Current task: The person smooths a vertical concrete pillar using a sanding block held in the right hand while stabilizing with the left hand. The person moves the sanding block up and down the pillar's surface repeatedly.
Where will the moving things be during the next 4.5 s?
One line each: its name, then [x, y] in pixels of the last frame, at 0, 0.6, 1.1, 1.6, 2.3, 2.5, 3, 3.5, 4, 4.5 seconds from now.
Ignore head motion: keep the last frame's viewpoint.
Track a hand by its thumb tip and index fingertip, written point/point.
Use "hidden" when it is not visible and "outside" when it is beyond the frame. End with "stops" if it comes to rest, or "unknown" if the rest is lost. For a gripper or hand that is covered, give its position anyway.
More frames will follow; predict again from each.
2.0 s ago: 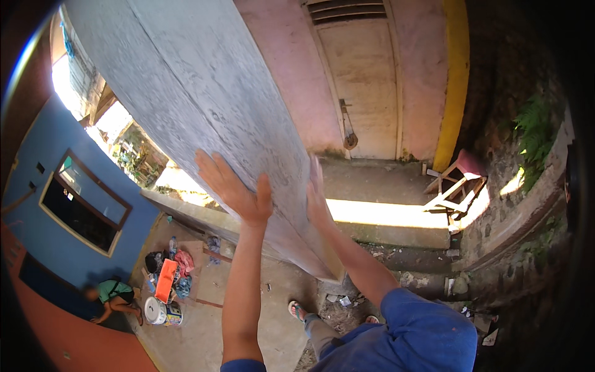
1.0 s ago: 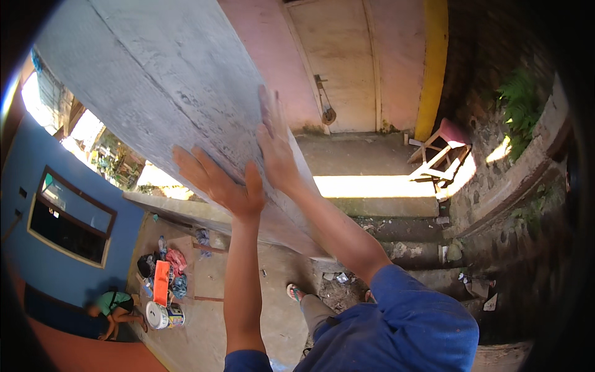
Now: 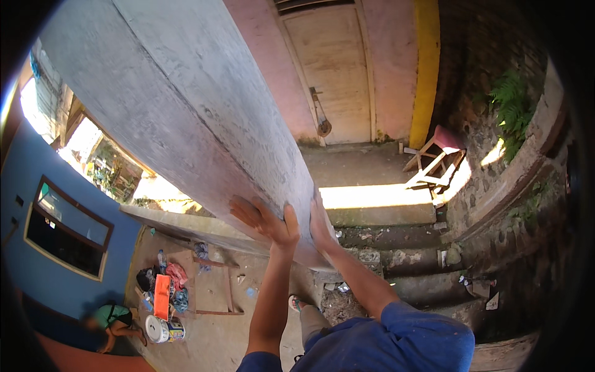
brown sanding block: [314, 199] [304, 185] outside hidden hidden [172, 13] hidden hidden outside [203, 49]
left hand: [289, 205]/[249, 195] [283, 199]/[242, 188] [197, 74]/[135, 53] [200, 75]/[153, 46] [204, 93]/[150, 63] [203, 82]/[148, 55] [212, 88]/[156, 64] [235, 94]/[172, 68] [226, 100]/[176, 70] [228, 102]/[177, 72]
right hand: [310, 195]/[313, 176] [303, 201]/[306, 176] outside unknown

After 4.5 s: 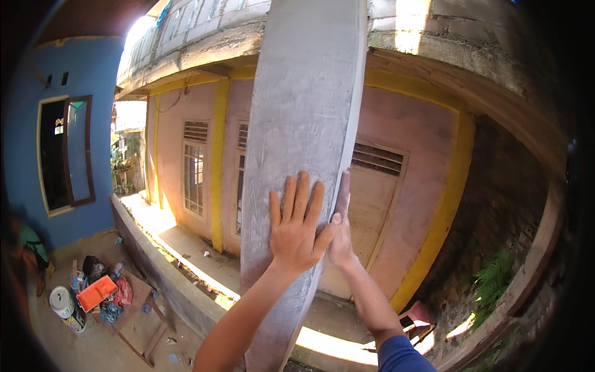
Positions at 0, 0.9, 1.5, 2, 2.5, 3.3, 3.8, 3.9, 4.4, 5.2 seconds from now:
brown sanding block: [344, 190] [364, 95] [370, 43] [350, 142] [348, 178] [357, 128] [347, 176] [345, 163] [348, 145] [345, 187]
left hand: [335, 225]/[316, 185] [340, 233]/[321, 192] [338, 240]/[319, 199] [332, 240]/[316, 202] [330, 241]/[319, 203] [332, 242]/[320, 205] [328, 240]/[315, 205] [329, 239]/[314, 204] [339, 135]/[324, 93] [329, 177]/[322, 131]

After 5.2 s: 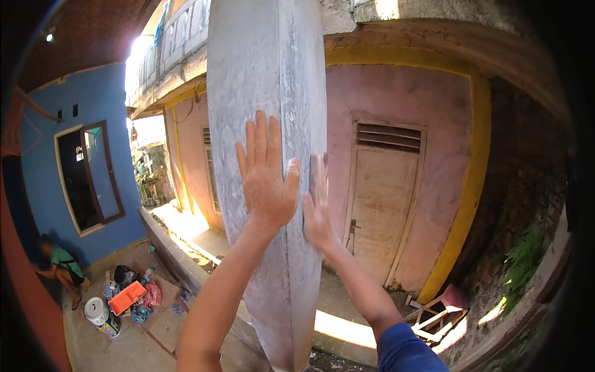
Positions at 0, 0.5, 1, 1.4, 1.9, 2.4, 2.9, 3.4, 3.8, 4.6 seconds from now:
brown sanding block: [317, 173] [313, 82] [321, 37] [324, 169] [320, 117] [324, 35] [329, 180] [330, 128] [323, 44] hidden
right hand: [304, 181]/[314, 149] [307, 101]/[315, 74] [313, 56]/[318, 33] [319, 185]/[329, 157] [318, 133]/[328, 106] [319, 62]/[329, 42] [317, 183]/[327, 159] [326, 143]/[334, 122] [322, 66]/[329, 50] unknown

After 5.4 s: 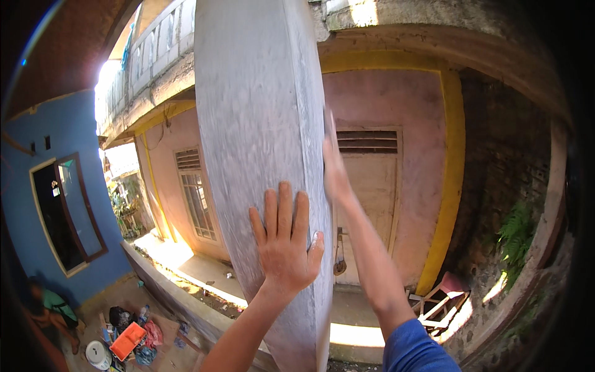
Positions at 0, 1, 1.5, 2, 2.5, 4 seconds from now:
brown sanding block: [328, 124] [315, 68] [332, 233] [319, 109] [307, 135] [322, 78]
left hand: [315, 238]/[297, 195] [310, 237]/[293, 193] [315, 258]/[288, 225] [312, 266]/[278, 237] [309, 269]/[271, 239] [316, 265]/[282, 236]
right hand: [329, 140]/[334, 114] [315, 91]/[317, 66] [329, 238]/[338, 215] [315, 140]/[322, 120] [309, 151]/[317, 122] [317, 96]/[324, 72]

